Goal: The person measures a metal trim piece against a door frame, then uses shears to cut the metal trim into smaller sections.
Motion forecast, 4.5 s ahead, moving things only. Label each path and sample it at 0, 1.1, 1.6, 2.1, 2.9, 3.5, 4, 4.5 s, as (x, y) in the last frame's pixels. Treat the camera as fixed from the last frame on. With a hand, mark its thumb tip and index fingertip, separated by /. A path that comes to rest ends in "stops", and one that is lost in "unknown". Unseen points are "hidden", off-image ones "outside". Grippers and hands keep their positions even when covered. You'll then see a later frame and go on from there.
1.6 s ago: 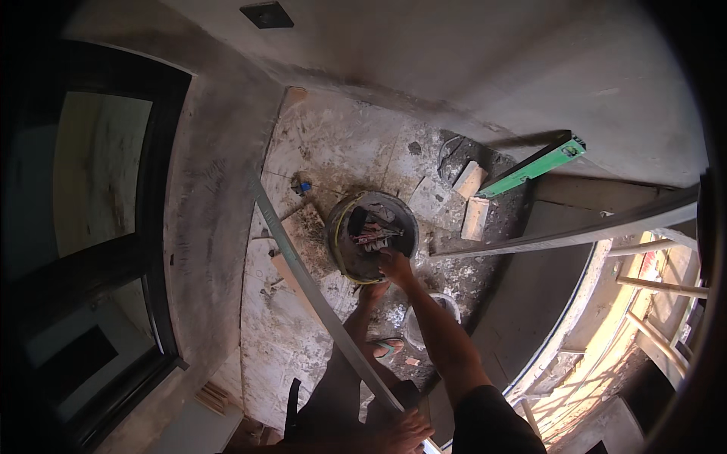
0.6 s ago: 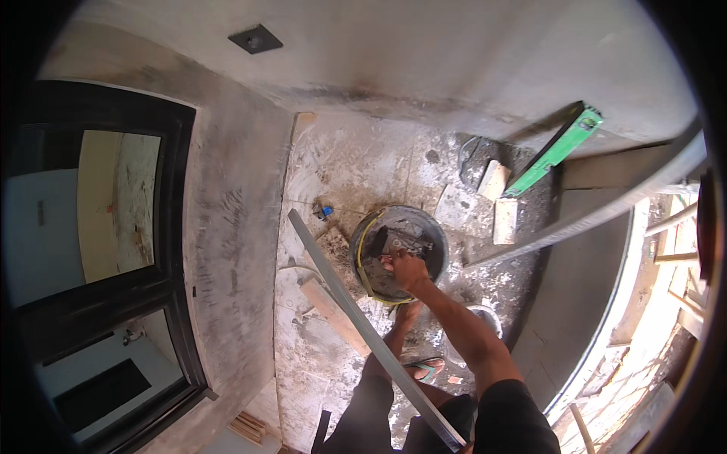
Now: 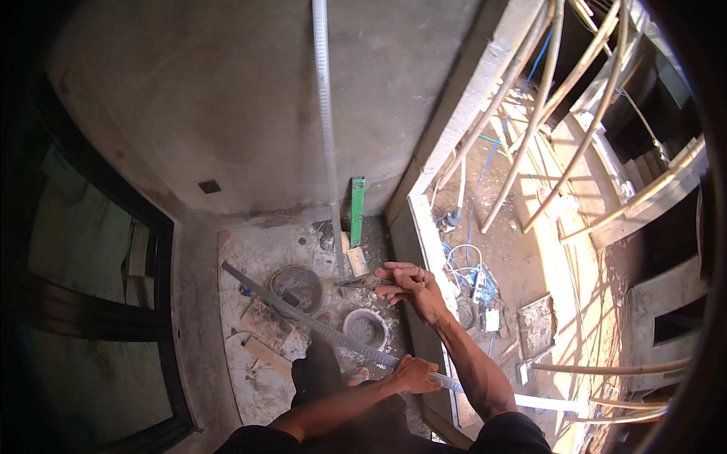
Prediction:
long silver metal trim: (384, 360) (499, 343) (519, 386) (516, 388) (516, 351) (504, 357) (501, 364) (499, 358)
metal shears: (375, 283) (500, 415) (494, 381) (495, 359) (489, 392) (484, 388) (484, 392) (481, 383)
left hand: (440, 384)/(429, 376) (483, 342)/(463, 330) (501, 382)/(482, 381) (504, 390)/(497, 379) (507, 359)/(490, 349) (497, 365)/(487, 349) (496, 371)/(490, 357) (483, 361)/(493, 349)
right hand: (397, 273)/(388, 269) (502, 406)/(509, 392) (521, 381)/(507, 381) (515, 360)/(508, 361) (477, 395)/(475, 400) (470, 393)/(468, 401) (468, 396)/(468, 407) (464, 384)/(465, 396)

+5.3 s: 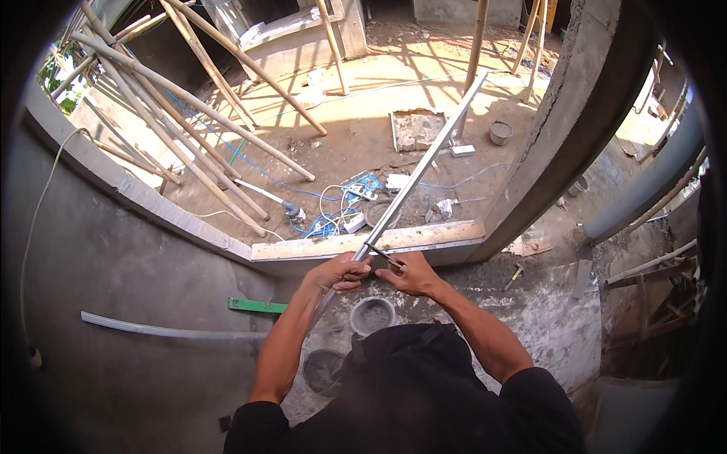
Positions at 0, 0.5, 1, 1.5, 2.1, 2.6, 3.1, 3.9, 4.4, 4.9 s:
long silver metal trim: (363, 251) (352, 238) (356, 237) (358, 235) (353, 232) (365, 233) (372, 220) (375, 233) (361, 227) (374, 230)
metal shears: (390, 259) (393, 249) (392, 251) (390, 245) (386, 245) (390, 244) (395, 231) (401, 241) (417, 244) (410, 241)
left hand: (369, 268)/(360, 268) (360, 250)/(353, 255) (359, 251)/(354, 243) (357, 249)/(348, 237) (355, 246)/(347, 241) (364, 246)/(356, 234) (371, 237)/(360, 225) (375, 248)/(367, 237) (365, 239)/(354, 233) (374, 245)/(363, 239)
right hand: (380, 276)/(396, 275) (396, 265)/(410, 257) (393, 267)/(409, 259) (387, 261)/(405, 254) (386, 263)/(402, 259) (379, 258)/(400, 260) (386, 243)/(411, 240) (402, 256)/(413, 253) (412, 261)/(431, 257) (407, 260)/(427, 260)

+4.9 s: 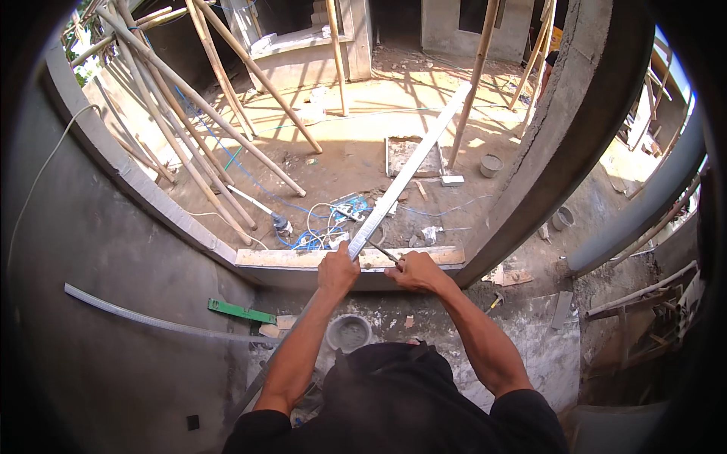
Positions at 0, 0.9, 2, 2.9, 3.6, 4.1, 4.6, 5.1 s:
long silver metal trim: (357, 244) (367, 249) (357, 260) (339, 298) (352, 298) (362, 296) (353, 272) (334, 245)
metal shears: (390, 257) (391, 253) (418, 212) (392, 272) (397, 273) (409, 270) (406, 242) (405, 219)
left hand: (355, 258)/(345, 252) (364, 265)/(354, 255) (365, 274)/(353, 280) (373, 280)/(354, 287) (390, 279)/(374, 286) (401, 281)/(386, 286) (398, 249)/(388, 255) (391, 226)/(379, 229)
right hand: (385, 274)/(404, 276) (381, 269)/(405, 272) (401, 214)/(408, 233) (392, 295)/(392, 294) (395, 291)/(403, 292) (406, 291)/(419, 291) (403, 259)/(417, 262) (400, 228)/(399, 237)

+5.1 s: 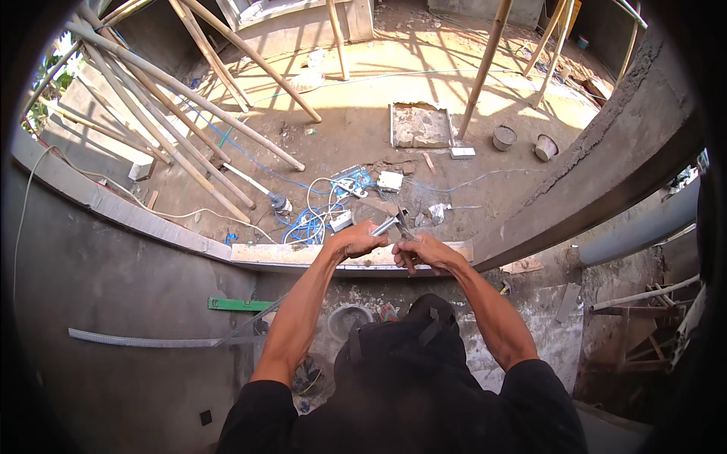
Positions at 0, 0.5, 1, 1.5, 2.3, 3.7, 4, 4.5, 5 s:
long silver metal trim: (324, 267) (331, 269) (336, 228) (325, 216) (335, 187) (247, 177) (260, 190) (312, 200) (323, 172)
metal shears: (407, 235) (407, 235) (425, 184) (431, 158) (419, 163) (429, 124) (447, 124) (425, 173) (420, 208)
short silver metal trim piece: hidden hidden hidden hidden hidden (405, 158) (455, 123) (430, 212) (430, 212)
left hand: (389, 242)/(375, 245) (392, 250)/(377, 248) (410, 198)/(395, 197) (409, 167)/(399, 168) (389, 186)/(383, 176) (379, 134)/(378, 127) (359, 127)/(362, 120) (383, 148)/(377, 135) (405, 210)/(415, 202)
right hand: (400, 247)/(399, 255) (405, 254)/(418, 260) (420, 204)/(427, 212) (434, 164)/(440, 166) (418, 181)/(430, 186) (420, 139)/(423, 145) (435, 129)/(430, 132) (419, 170)/(406, 184) (395, 184)/(383, 191)

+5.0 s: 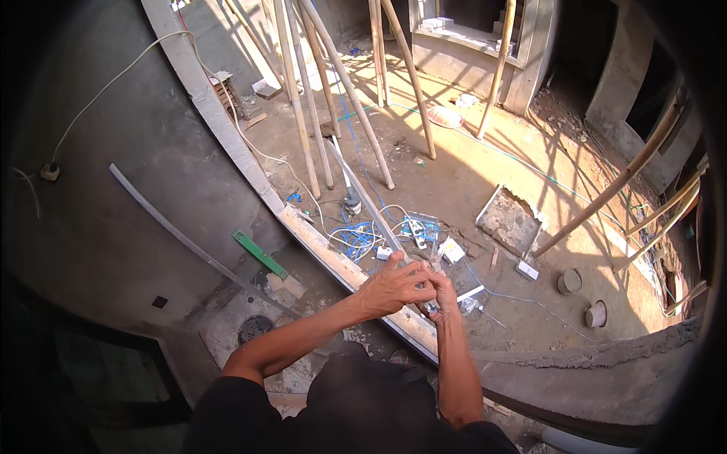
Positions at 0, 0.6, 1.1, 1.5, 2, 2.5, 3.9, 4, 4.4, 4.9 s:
long silver metal trim: (375, 213) (368, 243) (322, 245) (310, 231) (307, 224) (328, 217) (317, 216) (315, 215) (323, 207) (326, 180)
metal shears: (432, 297) (378, 320) (387, 408) (358, 394) (353, 380) (358, 374) (362, 362) (360, 362) (362, 356) (413, 336)
left hand: (415, 291)/(426, 292) (369, 255)/(382, 265) (314, 250)/(334, 268) (305, 238)/(327, 252) (305, 235)/(327, 249) (321, 229)/(344, 245) (314, 236)/(335, 250) (312, 235)/(334, 248) (324, 224)/(340, 242) (344, 197)/(339, 199)
right hand: (427, 264)/(415, 262) (359, 315)/(363, 314) (374, 400)/(364, 405) (342, 397)/(351, 401) (338, 387)/(350, 389) (342, 384)/(354, 388) (343, 365)/(355, 379) (344, 362)/(357, 380) (346, 357)/(356, 371) (397, 335)/(395, 334)

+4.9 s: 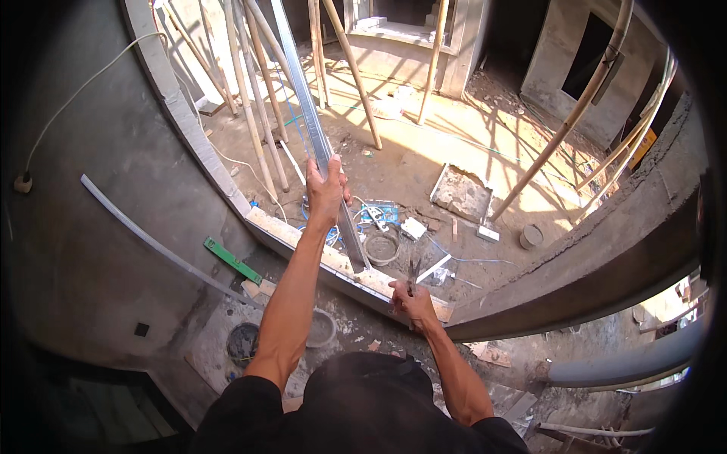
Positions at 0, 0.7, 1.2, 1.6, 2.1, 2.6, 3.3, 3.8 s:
long silver metal trim: (320, 145) (322, 154) (315, 158) (321, 157) (319, 160) (323, 164) stops
metal shears: (412, 281) (388, 290) (385, 295) (387, 292) (383, 294) (382, 293) (412, 318) (387, 306)
left hand: (338, 156)/(331, 161) (342, 162)/(330, 165) (336, 167)/(329, 174) (343, 168)/(336, 175) (341, 172)/(331, 179) (347, 174)/(335, 183) (323, 153)/(333, 168) (346, 166)/(340, 174)
right hand: (400, 281)/(394, 286) (374, 298)/(380, 308) (368, 301)/(378, 314) (368, 300)/(382, 314) (363, 302)/(382, 315) (365, 298)/(383, 308) (396, 321)/(389, 332) (375, 318)/(386, 335)

